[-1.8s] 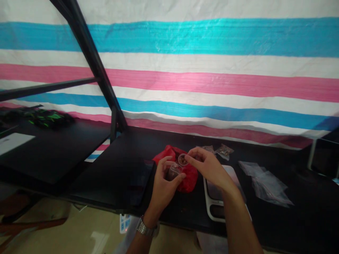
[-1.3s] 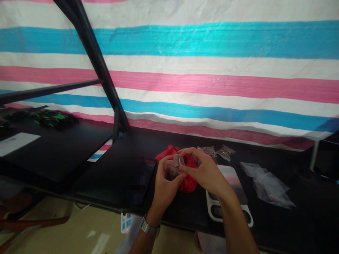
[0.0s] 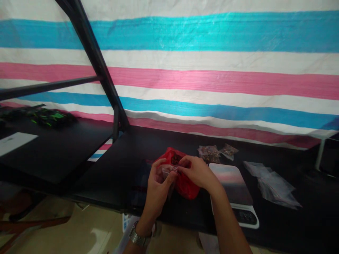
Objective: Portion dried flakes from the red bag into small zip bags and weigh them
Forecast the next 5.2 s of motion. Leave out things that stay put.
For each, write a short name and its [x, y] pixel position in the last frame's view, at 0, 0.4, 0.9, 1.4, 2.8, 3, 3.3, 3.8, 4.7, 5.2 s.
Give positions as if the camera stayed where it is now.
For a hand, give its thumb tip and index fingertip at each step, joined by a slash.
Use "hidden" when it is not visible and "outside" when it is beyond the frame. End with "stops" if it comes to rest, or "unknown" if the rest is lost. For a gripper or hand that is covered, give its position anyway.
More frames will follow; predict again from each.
small clear zip bag of dried flakes: [167, 173] [175, 173] [177, 174] [170, 172] [211, 181] [213, 179] [213, 178] [218, 181] [217, 180] [221, 183]
small clear plastic scoop cup: [177, 168] [189, 159] [183, 161] [184, 162] hidden [191, 168] stops
left hand: [175, 170]/[165, 160] [186, 173]/[173, 160] [188, 173]/[175, 159] [178, 170]/[169, 160] [204, 171]/[202, 165] [211, 169]/[211, 170] [210, 165]/[210, 170] [217, 167]/[215, 171] [218, 169]/[214, 170] [218, 171]/[217, 173]
right hand: [179, 168]/[178, 167] [190, 156]/[190, 156] [186, 168]/[184, 157] [185, 160]/[185, 159] [217, 166]/[217, 171] [220, 168]/[220, 170] [222, 167]/[219, 160] [223, 168]/[221, 162] [221, 169]/[219, 163] [223, 171]/[223, 165]

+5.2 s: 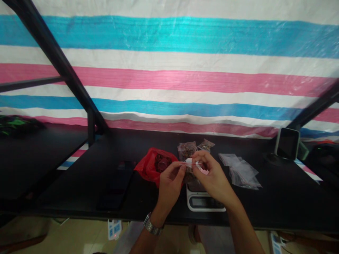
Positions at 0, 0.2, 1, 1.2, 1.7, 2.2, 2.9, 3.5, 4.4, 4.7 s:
small clear zip bag of dried flakes: [191, 176] [191, 176] [206, 175] [207, 175] [207, 175] [207, 175] [206, 176] [190, 178] [164, 173] [164, 171]
left hand: [187, 165]/[188, 167] [187, 166]/[187, 166] [178, 170]/[184, 165] [179, 166]/[181, 162] [172, 167]/[179, 166] [172, 167]/[178, 168] [171, 168]/[178, 169] [184, 173]/[188, 175] [170, 174]/[159, 171] [160, 159]/[165, 161]
right hand: [192, 165]/[192, 159] [193, 163]/[193, 158] [210, 160]/[208, 156] [219, 154]/[217, 153] [226, 151]/[224, 153] [217, 157]/[214, 155] [207, 162]/[205, 163] [188, 170]/[186, 170] [166, 166]/[170, 163] [169, 152]/[172, 151]

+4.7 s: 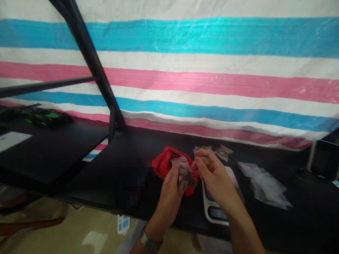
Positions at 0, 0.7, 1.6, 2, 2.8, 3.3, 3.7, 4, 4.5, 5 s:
small clear zip bag of dried flakes: [183, 174] [184, 176] [200, 173] [226, 181] [224, 183] [224, 183] [224, 182] [221, 178] [194, 179] [184, 174]
left hand: [179, 162]/[184, 163] [182, 170]/[184, 168] [199, 182]/[195, 164] [192, 178]/[190, 165] [190, 176]/[194, 173] [185, 176]/[189, 174] [187, 177]/[192, 175] [194, 178]/[197, 177] [188, 167]/[185, 173] [178, 171]/[175, 175]
right hand: [194, 156]/[194, 154] [201, 158]/[199, 157] [209, 164]/[206, 169] [230, 168]/[227, 171] [241, 161]/[236, 164] [230, 163]/[226, 167] [227, 162]/[224, 168] [223, 158]/[222, 166] [192, 155]/[190, 160] [182, 161]/[179, 164]

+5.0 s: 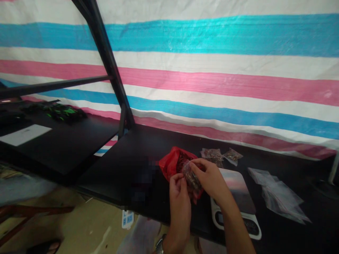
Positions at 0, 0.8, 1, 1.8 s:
small clear zip bag of dried flakes: [192, 176] [191, 175] [192, 175] [236, 181]
left hand: [187, 173]/[182, 176] [188, 177]/[188, 176] [189, 179]/[185, 174] [195, 176]/[193, 171]
right hand: [191, 163]/[187, 166] [194, 164]/[190, 167] [195, 163]/[192, 166] [246, 172]/[241, 174]

